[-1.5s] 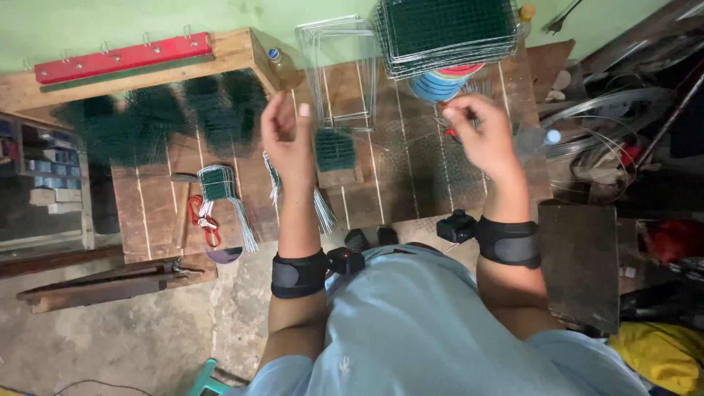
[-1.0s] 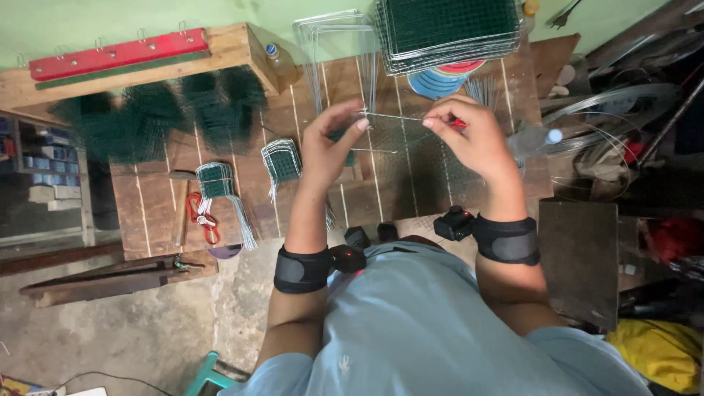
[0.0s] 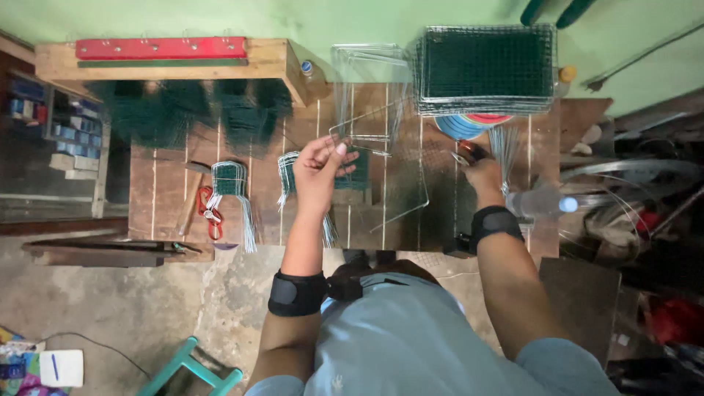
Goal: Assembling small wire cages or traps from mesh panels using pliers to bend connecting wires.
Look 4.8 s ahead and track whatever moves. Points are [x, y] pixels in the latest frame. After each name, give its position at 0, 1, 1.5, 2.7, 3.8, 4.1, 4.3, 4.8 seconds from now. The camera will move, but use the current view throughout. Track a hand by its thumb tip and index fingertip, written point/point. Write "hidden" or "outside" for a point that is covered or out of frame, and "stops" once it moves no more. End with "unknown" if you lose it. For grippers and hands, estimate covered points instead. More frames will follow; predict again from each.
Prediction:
wire-framed mesh panel: [383, 165] [372, 177] [371, 170] [366, 169] [369, 168] [370, 174] [373, 175] [376, 175]
red-handled long-nose pliers: [465, 161] [464, 174] [476, 202] [421, 214] [428, 213] [431, 212] stops
left hand: [340, 149]/[336, 138] [338, 141]/[346, 134] [337, 124]/[348, 121] [335, 137]/[339, 125] [360, 152]/[355, 127] [364, 158]/[363, 135] [367, 163]/[371, 144] [370, 163]/[372, 143]
right hand: [462, 153]/[475, 150] [482, 167]/[475, 177] [511, 165]/[491, 165] [455, 173]/[436, 164] [455, 166]/[438, 167] [456, 170]/[439, 168] [458, 171]/[441, 172] [462, 169]/[443, 174]

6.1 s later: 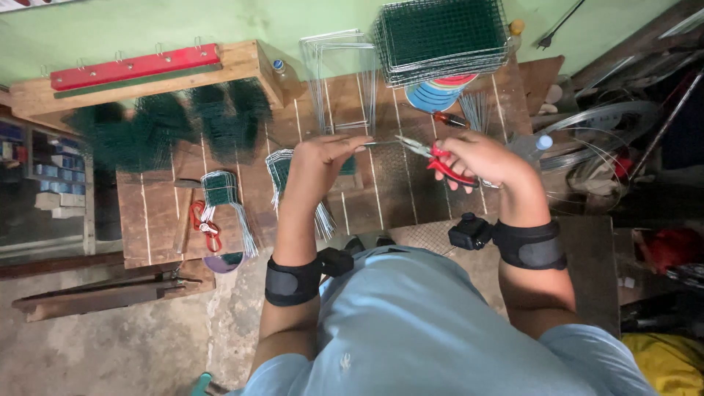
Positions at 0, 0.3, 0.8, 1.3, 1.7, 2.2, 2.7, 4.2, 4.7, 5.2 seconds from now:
wire-framed mesh panel: [372, 160] [374, 155] [372, 156] [380, 158] [382, 157] [383, 157] [384, 160] [387, 167] [388, 172] [391, 163]
red-handled long-nose pliers: [437, 157] [435, 140] [418, 145] [416, 145] [417, 141] [415, 140] [423, 143] [418, 129] [418, 128] [450, 102]
left hand: [354, 152]/[367, 136] [350, 141]/[347, 128] [355, 139]/[354, 129] [364, 137]/[359, 126] [367, 137]/[363, 127] [370, 137]/[365, 126] [371, 139]/[365, 129] [366, 137]/[364, 127] [366, 138]/[361, 129] [367, 142]/[361, 134]
right hand: [442, 144]/[434, 159] [445, 137]/[434, 140] [444, 142]/[415, 142] [440, 140]/[409, 147] [441, 134]/[406, 141] [439, 134]/[409, 156] [447, 135]/[418, 163] [407, 148]/[410, 132] [409, 150]/[409, 132] [447, 113]/[449, 112]

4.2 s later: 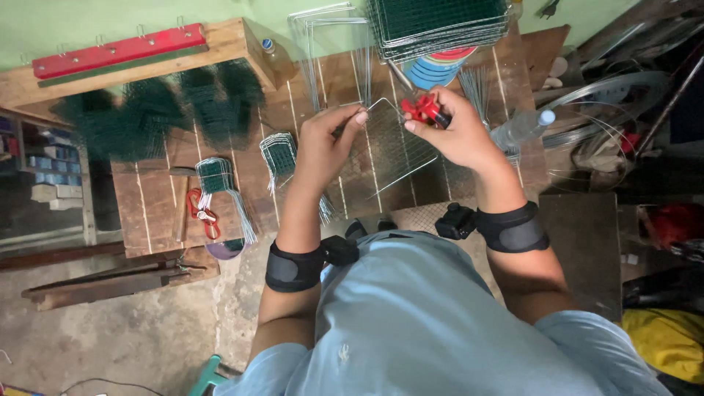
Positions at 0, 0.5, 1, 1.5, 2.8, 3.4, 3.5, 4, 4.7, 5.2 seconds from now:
wire-framed mesh panel: [387, 148] [389, 153] [391, 144] [383, 131] [372, 127] [372, 128] [372, 129] [371, 129] [382, 135] [389, 141]
red-handled long-nose pliers: [419, 107] [420, 105] [454, 75] [446, 101] [410, 116] [414, 117] [415, 117] [424, 124] [474, 145] [468, 154]
left hand: [363, 117]/[362, 106] [363, 118]/[359, 108] [365, 122]/[359, 113] [362, 115]/[354, 107] [358, 112]/[349, 108] [356, 115]/[349, 110] [355, 115]/[348, 109] [348, 115]/[348, 104] [370, 137]/[378, 123] [373, 131]/[378, 116]
right hand: [408, 127]/[411, 109] [410, 129]/[409, 110] [450, 88]/[453, 86] [467, 103]/[436, 97] [434, 105]/[403, 117] [438, 105]/[408, 119] [438, 106]/[410, 119] [445, 111]/[421, 134] [499, 131]/[473, 151] [486, 160]/[467, 161]

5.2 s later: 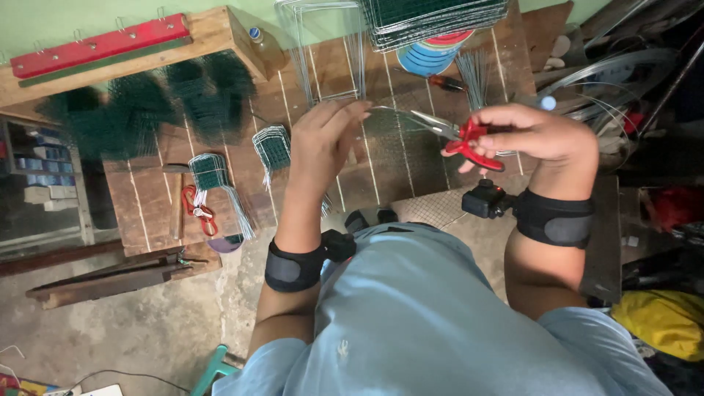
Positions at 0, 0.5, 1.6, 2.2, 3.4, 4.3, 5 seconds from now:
wire-framed mesh panel: [380, 130] [388, 131] [408, 133] [402, 131] [375, 118] [370, 124] [397, 120]
red-handled long-nose pliers: [463, 140] [463, 78] [483, 53] [528, 43] [417, 107] [457, 136] [500, 75]
left hand: [362, 120]/[366, 104] [358, 109]/[346, 87] [369, 131]/[366, 113] [358, 120]/[355, 109] [343, 113]/[339, 102] [337, 124]/[347, 111] [351, 113]/[350, 101]
right hand: [482, 145]/[462, 147] [442, 110]/[461, 81] [457, 72]/[482, 58] [544, 51]/[521, 42] [436, 99]/[406, 97] [462, 115]/[460, 151] [468, 103]/[500, 81]

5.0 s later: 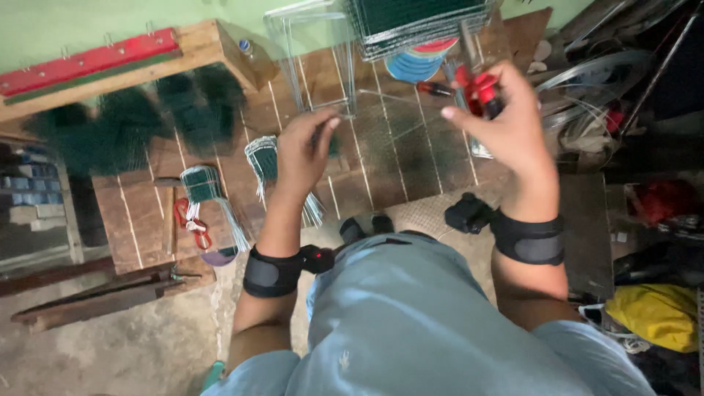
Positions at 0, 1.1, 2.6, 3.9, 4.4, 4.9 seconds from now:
wire-framed mesh panel: [380, 130] [410, 128] [355, 146] [341, 119] [337, 113] [333, 113]
red-handled long-nose pliers: [476, 85] [510, 61] [420, 113] [473, 69] [412, 101] [407, 105]
left hand: [335, 123]/[333, 111] [325, 114]/[280, 74] [317, 138]/[313, 133] [297, 121]/[293, 114] [292, 117]/[288, 110] [292, 119]/[288, 111]
right hand: [448, 112]/[477, 90] [473, 88]/[493, 63] [409, 127]/[405, 100] [459, 72]/[467, 75] [432, 101]/[422, 124] [428, 108]/[404, 119]

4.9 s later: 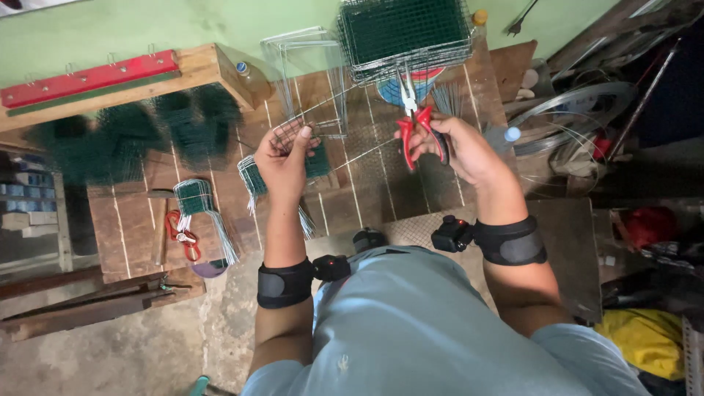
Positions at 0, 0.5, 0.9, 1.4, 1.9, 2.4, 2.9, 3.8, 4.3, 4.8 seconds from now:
wire-framed mesh panel: [344, 125] [346, 126] [346, 127] [347, 129] [347, 130] [344, 128] [331, 133] [340, 126] stops
red-handled long-nose pliers: [415, 120] [413, 122] [416, 122] [416, 123] [417, 120] [418, 124] [426, 131] [417, 114] [422, 116] [429, 132]
left hand: [305, 130]/[300, 123] [310, 133]/[306, 126] [313, 136]/[309, 129] [316, 137]/[314, 130] [320, 139]/[316, 130] [321, 142]/[316, 130] [308, 147]/[312, 139] [316, 141]/[313, 129] [318, 141]/[316, 129] [309, 137]/[313, 127]
right hand: [435, 122]/[412, 133] [436, 119]/[406, 126] [440, 118]/[409, 126] [439, 119]/[409, 126] [438, 116]/[409, 124] [440, 118]/[413, 130] [446, 123]/[425, 149] [438, 111]/[412, 118] [439, 113]/[420, 129] [439, 111]/[428, 139]

